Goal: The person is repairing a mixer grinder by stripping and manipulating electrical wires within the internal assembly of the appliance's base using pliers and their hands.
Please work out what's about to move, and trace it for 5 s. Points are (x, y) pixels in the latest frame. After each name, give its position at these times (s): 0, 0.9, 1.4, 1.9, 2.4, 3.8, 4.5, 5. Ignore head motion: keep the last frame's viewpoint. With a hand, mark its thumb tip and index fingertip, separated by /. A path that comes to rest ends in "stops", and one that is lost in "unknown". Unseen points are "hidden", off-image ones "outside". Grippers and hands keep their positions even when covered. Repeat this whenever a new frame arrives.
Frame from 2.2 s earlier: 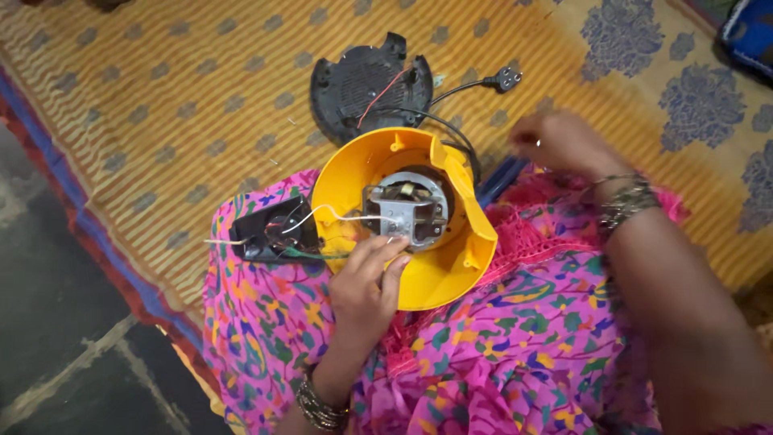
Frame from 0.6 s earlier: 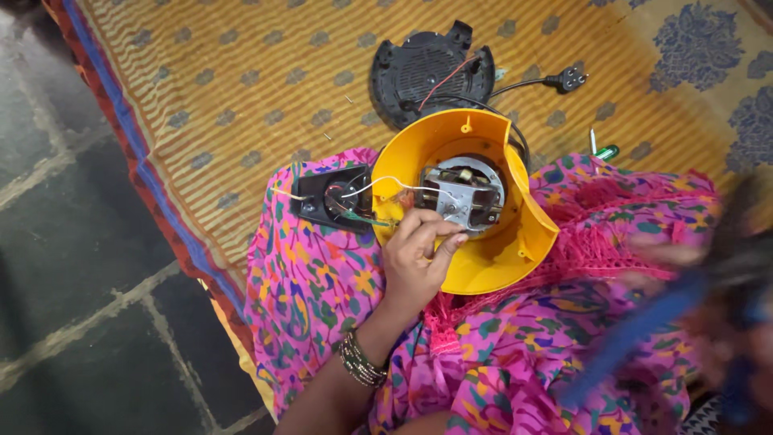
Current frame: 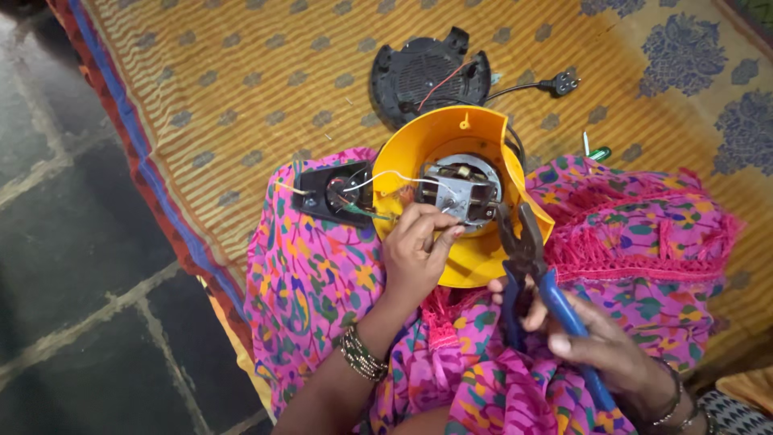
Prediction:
blue-handled pliers: (537, 288) (525, 286) (529, 283) (555, 287) (591, 294) (529, 286) (576, 283) (565, 286)
right hand: (559, 345)/(531, 327) (540, 331)/(525, 322) (538, 324)/(522, 304) (561, 342)/(563, 321) (590, 346)/(583, 328) (521, 332)/(530, 322) (558, 316)/(570, 303) (560, 339)/(544, 317)

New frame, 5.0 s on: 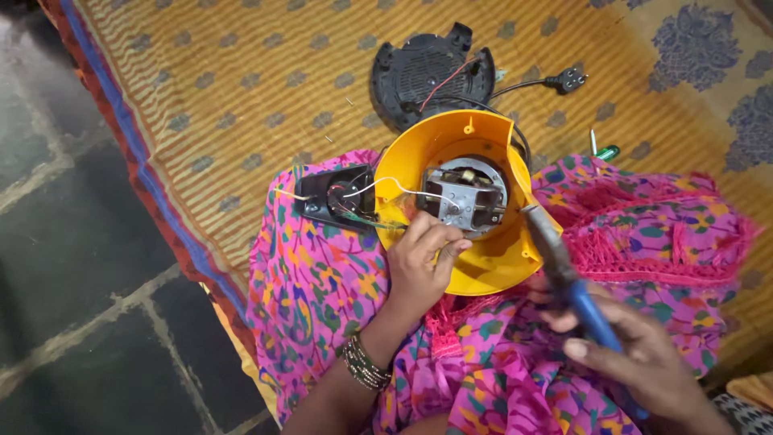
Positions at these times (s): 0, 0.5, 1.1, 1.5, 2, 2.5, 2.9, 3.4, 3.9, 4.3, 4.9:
blue-handled pliers: (575, 296) (551, 303) (549, 302) (548, 302) (548, 304) (547, 303) (734, 319) (543, 310) (527, 302) stops
right hand: (570, 350)/(553, 327) (568, 351)/(544, 332) (566, 351)/(546, 334) (563, 348)/(548, 335) (561, 347)/(534, 331) (546, 354)/(539, 335) (730, 335)/(723, 321) (557, 368)/(539, 345) (536, 366)/(518, 335) (533, 375)/(516, 334) (535, 371)/(531, 324)

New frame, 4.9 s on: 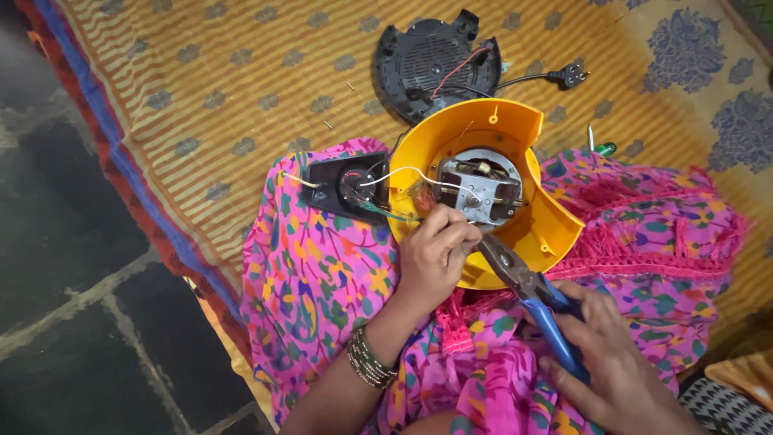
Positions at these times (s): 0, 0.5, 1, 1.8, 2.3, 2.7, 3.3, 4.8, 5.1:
blue-handled pliers: (540, 300) (536, 297) (554, 299) (580, 303) (541, 301) (550, 296) (741, 286) (538, 300) (547, 302)
right hand: (544, 368)/(542, 322) (544, 372)/(528, 342) (553, 356)/(546, 322) (599, 382)/(571, 334) (551, 375)/(529, 339) (559, 365)/(549, 339) (687, 323)/(721, 280) (544, 362)/(538, 347) (548, 357)/(547, 337)

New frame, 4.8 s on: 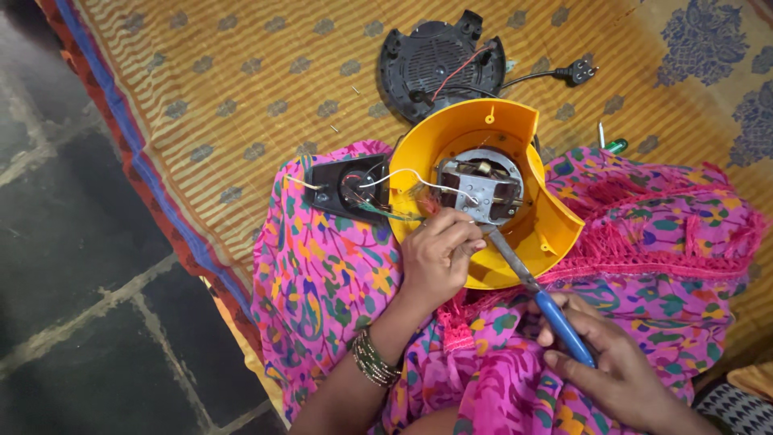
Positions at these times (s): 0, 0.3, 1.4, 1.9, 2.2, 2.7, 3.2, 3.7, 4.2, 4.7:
blue-handled pliers: (541, 296) (552, 298) hidden (611, 274) (570, 277) hidden hidden hidden (568, 277) (568, 277)
short loose white wire: hidden hidden hidden hidden hidden hidden (432, 261) (436, 280) (390, 244) (351, 243)
green lead wire: (397, 215) (398, 217) (397, 227) (397, 221) (397, 221) (399, 217) (417, 214) (417, 222) (412, 214) (408, 215)
left hand: (481, 239)/(475, 239) (482, 238)/(475, 239) (481, 244)/(475, 244) (480, 240)/(472, 239) (481, 241)/(473, 239) (451, 241)/(469, 230) (429, 246)/(417, 209) (434, 249)/(439, 236) (374, 226)/(376, 212) (331, 222)/(324, 205)
right hand: (548, 359)/(542, 343) (552, 353)/(551, 333) (684, 333)/(694, 300) (604, 320)/(624, 286) (587, 330)/(584, 286) (524, 251)/(522, 233) (499, 247)/(498, 227) (473, 257)/(475, 245) (463, 261)/(462, 251) (457, 263)/(457, 258)

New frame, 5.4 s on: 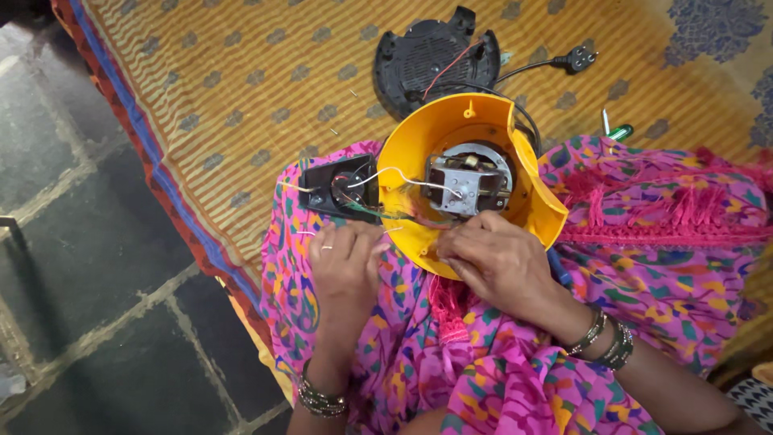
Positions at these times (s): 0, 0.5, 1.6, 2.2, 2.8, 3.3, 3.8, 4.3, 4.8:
short loose white wire: (350, 233) (374, 250) (403, 257) (409, 264) (412, 267) (416, 266) (416, 267) (414, 263) (448, 275)
left hand: (384, 246)/(380, 230) (398, 250)/(407, 234) (436, 247)/(434, 240) (440, 243)/(434, 239) (443, 243)/(441, 237) (446, 246)/(444, 240) (442, 245)/(441, 241) (441, 243)/(438, 240) (444, 240)/(448, 232)
right hand: (451, 262)/(445, 251) (453, 252)/(449, 242) (461, 245)/(463, 236) (461, 247)/(462, 237) (460, 246)/(461, 235) (457, 248)/(466, 236) (459, 249)/(465, 237) (462, 248)/(464, 237) (468, 243)/(472, 234)

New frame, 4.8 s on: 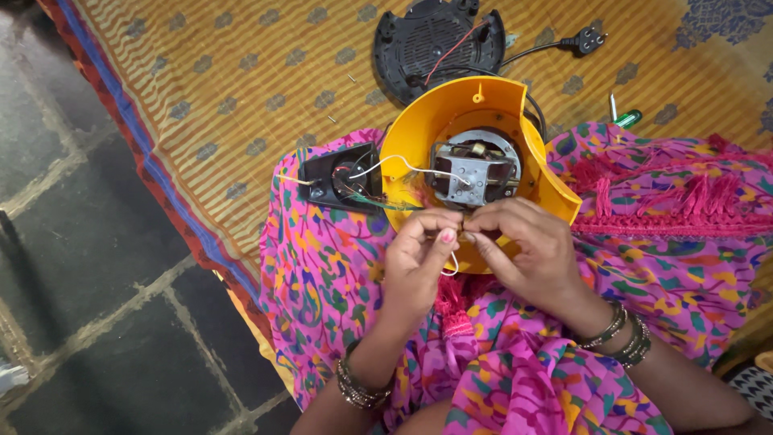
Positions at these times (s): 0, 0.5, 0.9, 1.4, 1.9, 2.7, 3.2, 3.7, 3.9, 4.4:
blue-handled pliers: hidden hidden hidden hidden hidden (546, 275) (613, 231) (688, 180) (771, 207) (589, 309)
short loose white wire: (453, 268) (466, 258) (468, 257) (470, 258) (446, 253) (435, 243) hidden hidden hidden (438, 245)
left hand: (449, 232)/(453, 224) (471, 226)/(472, 220) (477, 227)/(476, 223) (481, 230)/(480, 223) (481, 226)/(479, 220) (466, 224)/(467, 219) (465, 225)/(466, 219) (470, 235)/(471, 226) (474, 235)/(474, 226) (476, 229)/(475, 225)
right hand: (475, 236)/(479, 227) (489, 230)/(493, 218) (496, 229)/(499, 215) (498, 231)/(502, 220) (509, 223)/(516, 209) (531, 253)/(525, 214) (552, 237)/(544, 204) (720, 256)/(706, 199) (748, 313)/(733, 263) (657, 397)/(602, 344)

